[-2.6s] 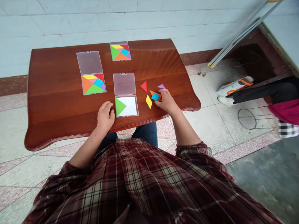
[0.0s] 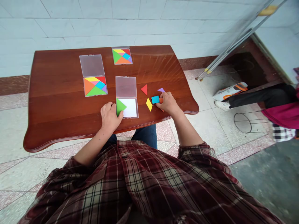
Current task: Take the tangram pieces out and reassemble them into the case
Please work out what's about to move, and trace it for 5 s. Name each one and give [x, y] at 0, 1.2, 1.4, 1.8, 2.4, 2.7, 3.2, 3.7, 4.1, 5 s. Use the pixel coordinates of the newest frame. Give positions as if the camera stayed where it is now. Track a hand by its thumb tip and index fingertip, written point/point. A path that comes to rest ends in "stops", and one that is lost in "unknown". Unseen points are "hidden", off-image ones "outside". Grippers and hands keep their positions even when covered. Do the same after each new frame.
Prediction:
large orange triangle: [161, 100] [128, 112] [128, 111] [129, 112] stops
left hand: [122, 112]/[118, 107] [114, 110]/[117, 108] stops
right hand: [157, 104]/[158, 98] [131, 111]/[129, 113] [131, 110]/[130, 112] [130, 111]/[128, 108] [132, 111]/[128, 110] [131, 116]/[129, 110] [131, 114]/[130, 110] [131, 114]/[130, 111] [138, 111]/[135, 109] [149, 106]/[150, 103]

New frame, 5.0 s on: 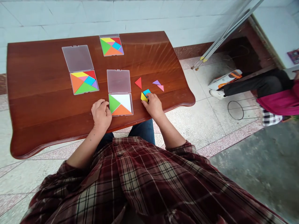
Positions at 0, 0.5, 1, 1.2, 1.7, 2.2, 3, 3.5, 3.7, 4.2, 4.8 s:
yellow parallelogram: [144, 98] [142, 99] [120, 97] [119, 97] stops
right hand: [143, 101]/[145, 97] [142, 103]/[143, 98] [124, 100]/[121, 94] [123, 100]/[120, 95] [121, 97]/[117, 94] [126, 98]/[121, 97] [152, 94]/[150, 92] [148, 95]/[148, 92] [146, 94]/[147, 91] [141, 85]/[136, 84] [143, 89]/[137, 81]

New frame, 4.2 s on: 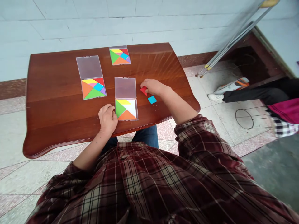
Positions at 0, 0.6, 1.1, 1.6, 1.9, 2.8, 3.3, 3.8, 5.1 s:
red triangle: [144, 90] [146, 91] [144, 90] [134, 101] stops
right hand: [147, 91]/[142, 90] [149, 95]/[143, 87] [148, 93]/[146, 91] [138, 103]/[139, 100] [136, 103]/[139, 100] [136, 105]/[134, 103] [135, 105]/[134, 103] [163, 94]/[161, 92] [164, 97]/[166, 99]

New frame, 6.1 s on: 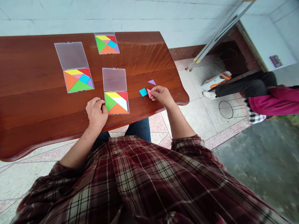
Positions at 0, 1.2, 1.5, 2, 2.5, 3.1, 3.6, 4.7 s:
small pink triangle: [150, 93] [129, 101] [130, 100] [127, 100] [126, 103] [125, 106] [126, 108] [127, 109]
right hand: [148, 93]/[151, 92] [127, 101]/[130, 100] [126, 97]/[129, 99] [125, 102]/[127, 103] [127, 104]/[126, 105] [127, 106]/[128, 107] [129, 106]/[127, 109] [133, 101]/[131, 102]

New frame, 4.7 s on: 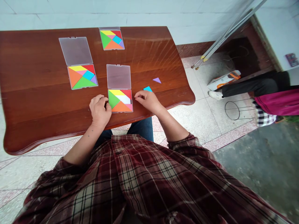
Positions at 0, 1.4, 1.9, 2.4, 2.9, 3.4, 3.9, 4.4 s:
blue square: [148, 89] [147, 90] [147, 90] [147, 91] [147, 90] [140, 90] [126, 99] [128, 98]
right hand: [137, 99]/[135, 100] [147, 91]/[149, 88] [144, 93]/[148, 88] [157, 81]/[156, 79] [146, 92]/[149, 87] [139, 94]/[140, 91] [127, 103]/[125, 98] [129, 101]/[128, 93]

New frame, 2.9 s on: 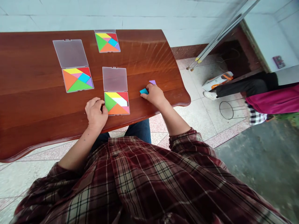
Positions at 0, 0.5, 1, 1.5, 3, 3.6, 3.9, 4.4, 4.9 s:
blue square: [144, 91] [137, 92] [122, 101] [125, 100] [143, 96] stops
small pink triangle: [127, 109] [127, 109] hidden hidden [126, 108] [139, 89] stops
small purple triangle: [153, 82] [153, 82] [153, 82] [153, 82] [153, 82] [153, 81] [153, 81] [153, 84] [128, 105]
right hand: [142, 94]/[146, 89] [136, 96]/[137, 93] [124, 105]/[122, 100] [126, 104]/[125, 95] [127, 109]/[124, 105] [142, 86]/[142, 88] [153, 83]/[153, 80] [152, 84]/[155, 82] [130, 104]/[131, 104]

